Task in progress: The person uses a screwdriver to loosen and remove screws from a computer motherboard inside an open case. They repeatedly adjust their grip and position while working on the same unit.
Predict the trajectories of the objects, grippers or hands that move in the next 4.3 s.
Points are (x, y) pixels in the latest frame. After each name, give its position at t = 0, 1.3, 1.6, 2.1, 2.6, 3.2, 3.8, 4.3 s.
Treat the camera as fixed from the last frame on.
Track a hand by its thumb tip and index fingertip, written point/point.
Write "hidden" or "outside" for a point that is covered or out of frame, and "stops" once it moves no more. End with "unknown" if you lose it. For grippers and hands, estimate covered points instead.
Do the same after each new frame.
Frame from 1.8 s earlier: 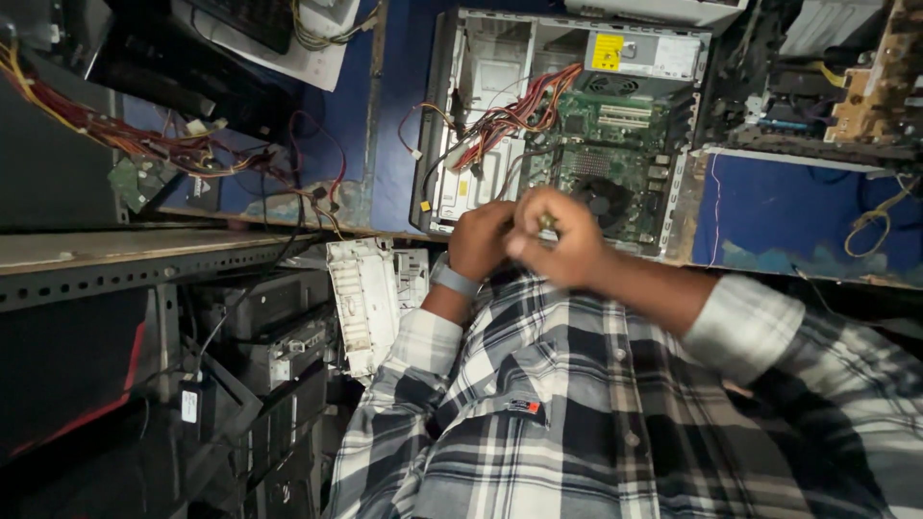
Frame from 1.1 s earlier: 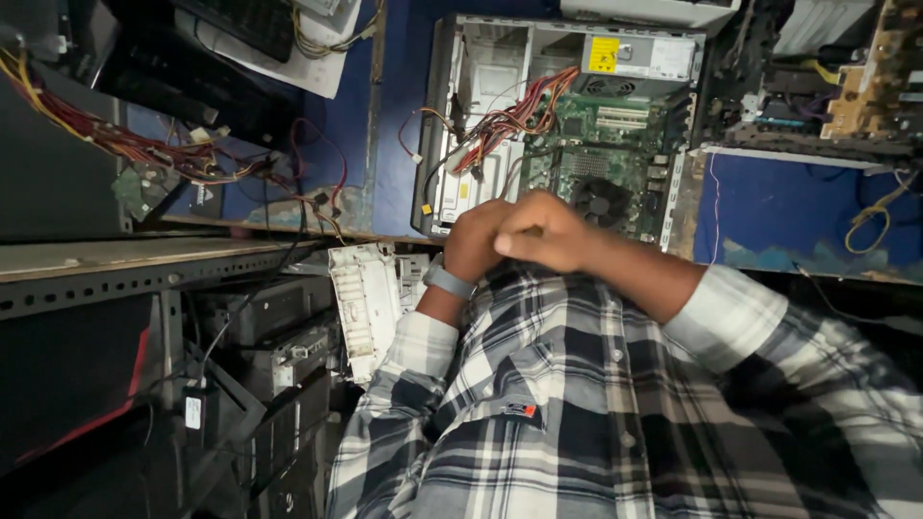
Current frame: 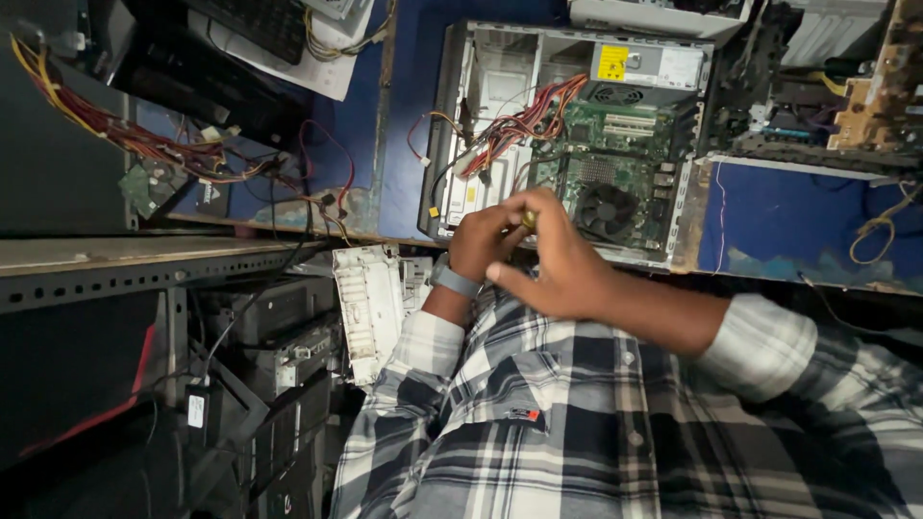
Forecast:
right hand: (507, 265)/(524, 217) (534, 242)/(540, 221) (544, 258)/(538, 221) (553, 250)/(525, 228) (553, 246)/(535, 226) (540, 247)/(520, 205) (542, 238)/(534, 203) (545, 234)/(538, 202)

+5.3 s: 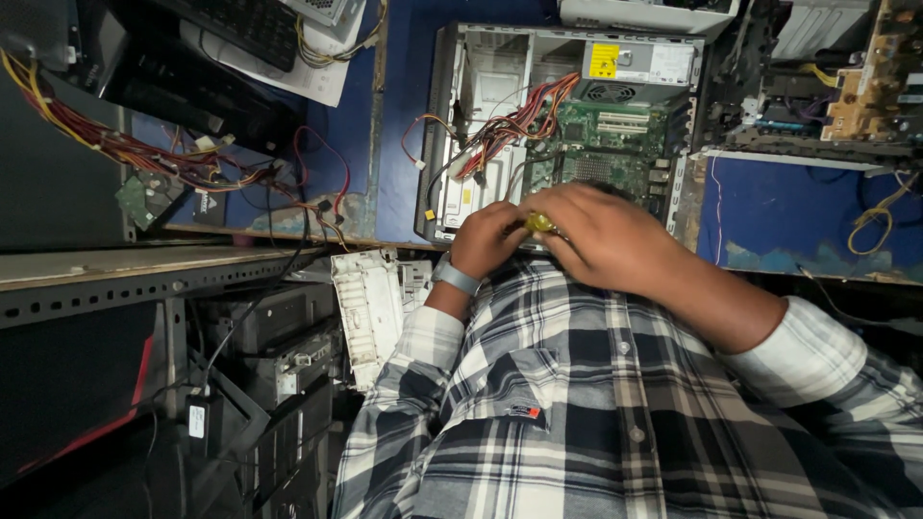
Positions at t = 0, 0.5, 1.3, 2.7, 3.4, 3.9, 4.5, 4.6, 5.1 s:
yellow-handled screwdriver: (538, 222) (533, 244) hidden hidden (768, 170) (784, 214) (843, 240) (840, 237) (831, 154)
left hand: (528, 231)/(527, 217) (524, 232)/(522, 218) (523, 232)/(526, 222) (527, 226)/(517, 208) (489, 211)/(488, 202) (512, 227)/(510, 221) (547, 230)/(544, 221) (549, 230)/(547, 218) (548, 227)/(553, 212)
right hand: (542, 238)/(526, 206) (544, 254)/(513, 231) (534, 246)/(528, 226) (541, 221)/(516, 179) (812, 185)/(864, 144) (845, 226)/(886, 208) (909, 253)/outside (907, 248)/outside (858, 169)/outside

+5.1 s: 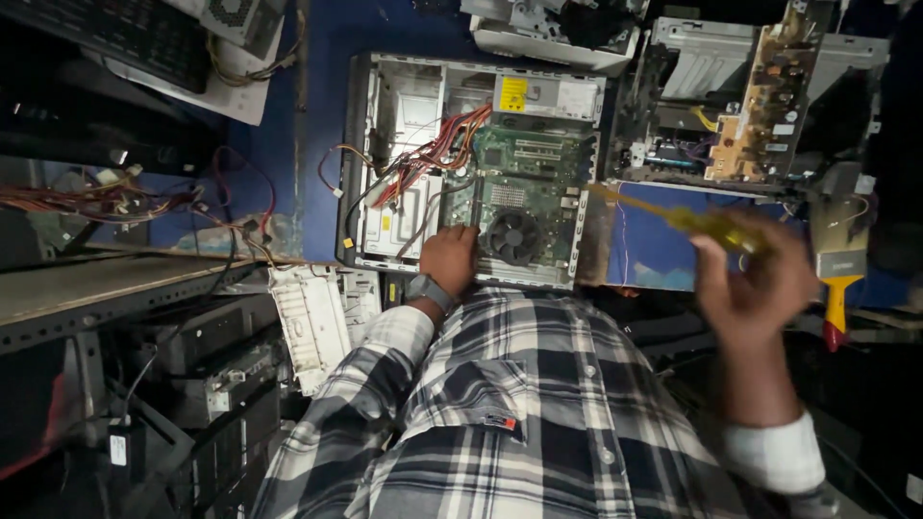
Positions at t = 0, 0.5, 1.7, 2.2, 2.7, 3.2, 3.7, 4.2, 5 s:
yellow-handled screwdriver: (678, 218) (626, 173) (624, 171) (615, 179) (602, 183) (609, 179) (616, 174) (622, 170) (621, 167)
left hand: (471, 247)/(476, 233) (475, 250)/(477, 230) (476, 249)/(478, 230) (475, 248)/(478, 233) (478, 246)/(484, 231) (487, 242)/(491, 228) (593, 188)/(604, 173) (621, 169)/(631, 149) (626, 182)/(633, 145)
right hand: (699, 232)/(748, 215) (632, 175)/(661, 150) (628, 172)/(648, 146) (619, 186)/(634, 158) (607, 199)/(632, 189) (614, 175)/(623, 176) (606, 189)/(559, 171) (630, 166)/(642, 136) (640, 176)/(617, 157)

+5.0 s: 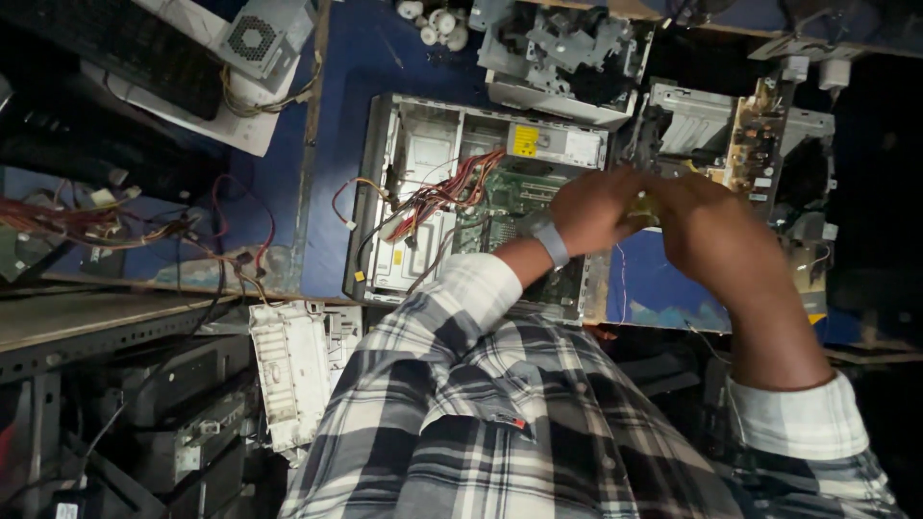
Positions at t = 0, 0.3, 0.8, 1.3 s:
yellow-handled screwdriver: (642, 206) (640, 198) (634, 205) (615, 207)
right hand: (668, 212)/(647, 195) (649, 216)/(646, 190) (648, 213)/(652, 185) (641, 221)/(628, 191)

